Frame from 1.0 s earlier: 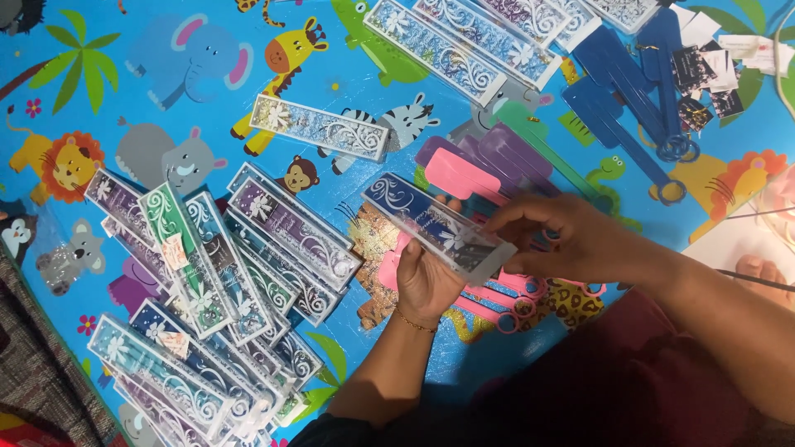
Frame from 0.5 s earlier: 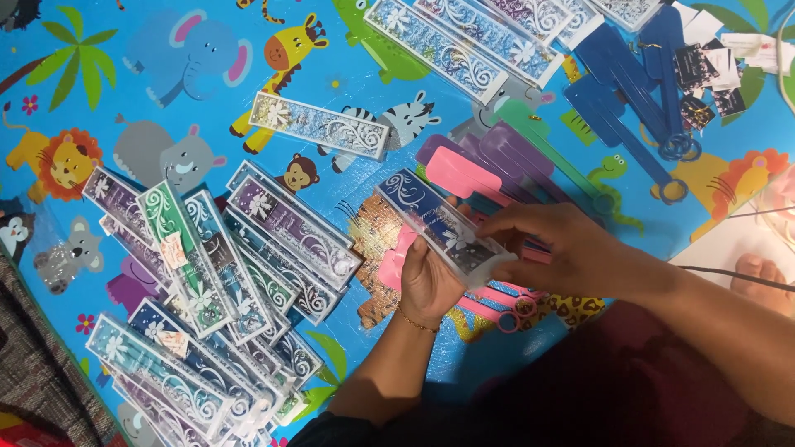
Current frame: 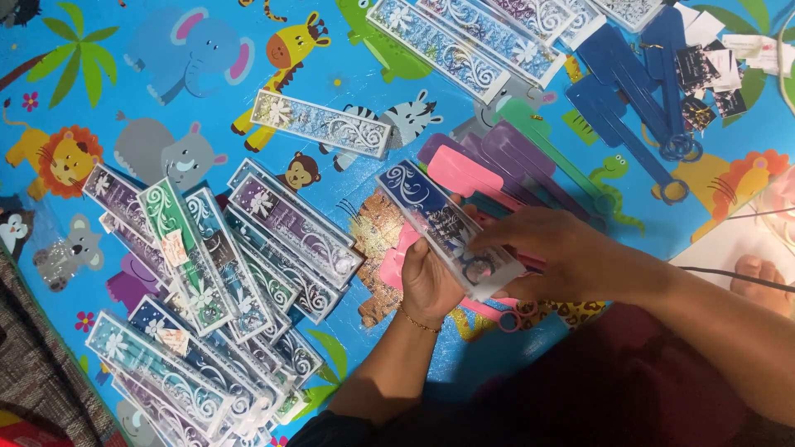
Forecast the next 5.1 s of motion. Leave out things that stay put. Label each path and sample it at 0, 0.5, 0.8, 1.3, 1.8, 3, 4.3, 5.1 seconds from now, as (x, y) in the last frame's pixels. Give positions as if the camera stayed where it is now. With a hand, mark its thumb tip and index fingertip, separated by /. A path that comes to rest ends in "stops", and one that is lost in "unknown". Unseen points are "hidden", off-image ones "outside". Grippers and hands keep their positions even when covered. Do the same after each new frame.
clear patterned box with dark blue item inside: (447, 230) (455, 236) (464, 243) (473, 241) (482, 233) (487, 231) (483, 234) (492, 196)
left hand: (422, 239)/(453, 198) (401, 221)/(434, 189) (407, 219)/(432, 190) (391, 219)/(423, 187) (402, 221)/(414, 189) (408, 221)/(425, 191) (415, 220)/(441, 194) (423, 228)/(424, 193)
right hand: (496, 287)/(467, 246) (513, 291)/(485, 281) (525, 291)/(503, 283) (551, 276)/(506, 255) (571, 252)/(514, 223) (553, 255)/(508, 231) (529, 286)/(517, 247) (567, 219)/(558, 150)

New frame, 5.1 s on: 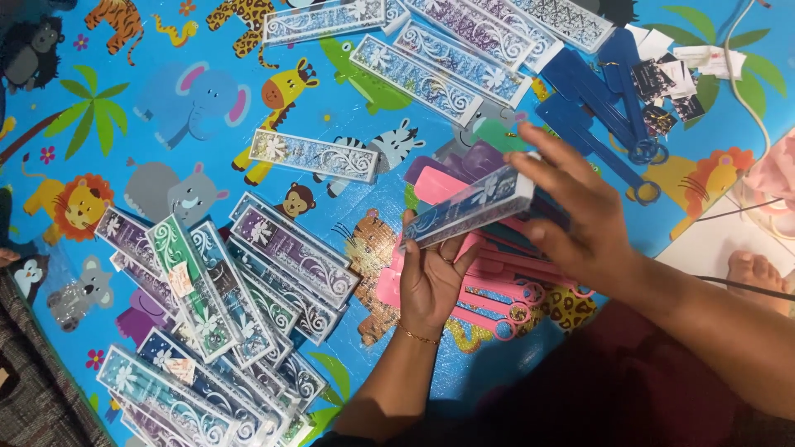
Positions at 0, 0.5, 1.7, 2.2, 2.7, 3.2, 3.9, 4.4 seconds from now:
clear patterned box with dark blue item inside: (468, 207) (481, 207) (496, 216) (495, 215) (498, 210) (506, 205) (506, 171) (501, 174)
left hand: (411, 243)/(411, 212) (420, 245)/(419, 212) (426, 243)/(445, 212) (429, 242)/(447, 209) (427, 238)/(475, 221) (426, 238)/(459, 211) (442, 250)/(414, 204) (439, 249)/(413, 205)
right hand: (529, 220)/(515, 160) (550, 207)/(533, 152) (548, 214)/(532, 188) (563, 203)/(540, 181) (576, 186)/(555, 168) (583, 195)/(569, 146) (601, 132)/(582, 96) (591, 126)/(572, 100)

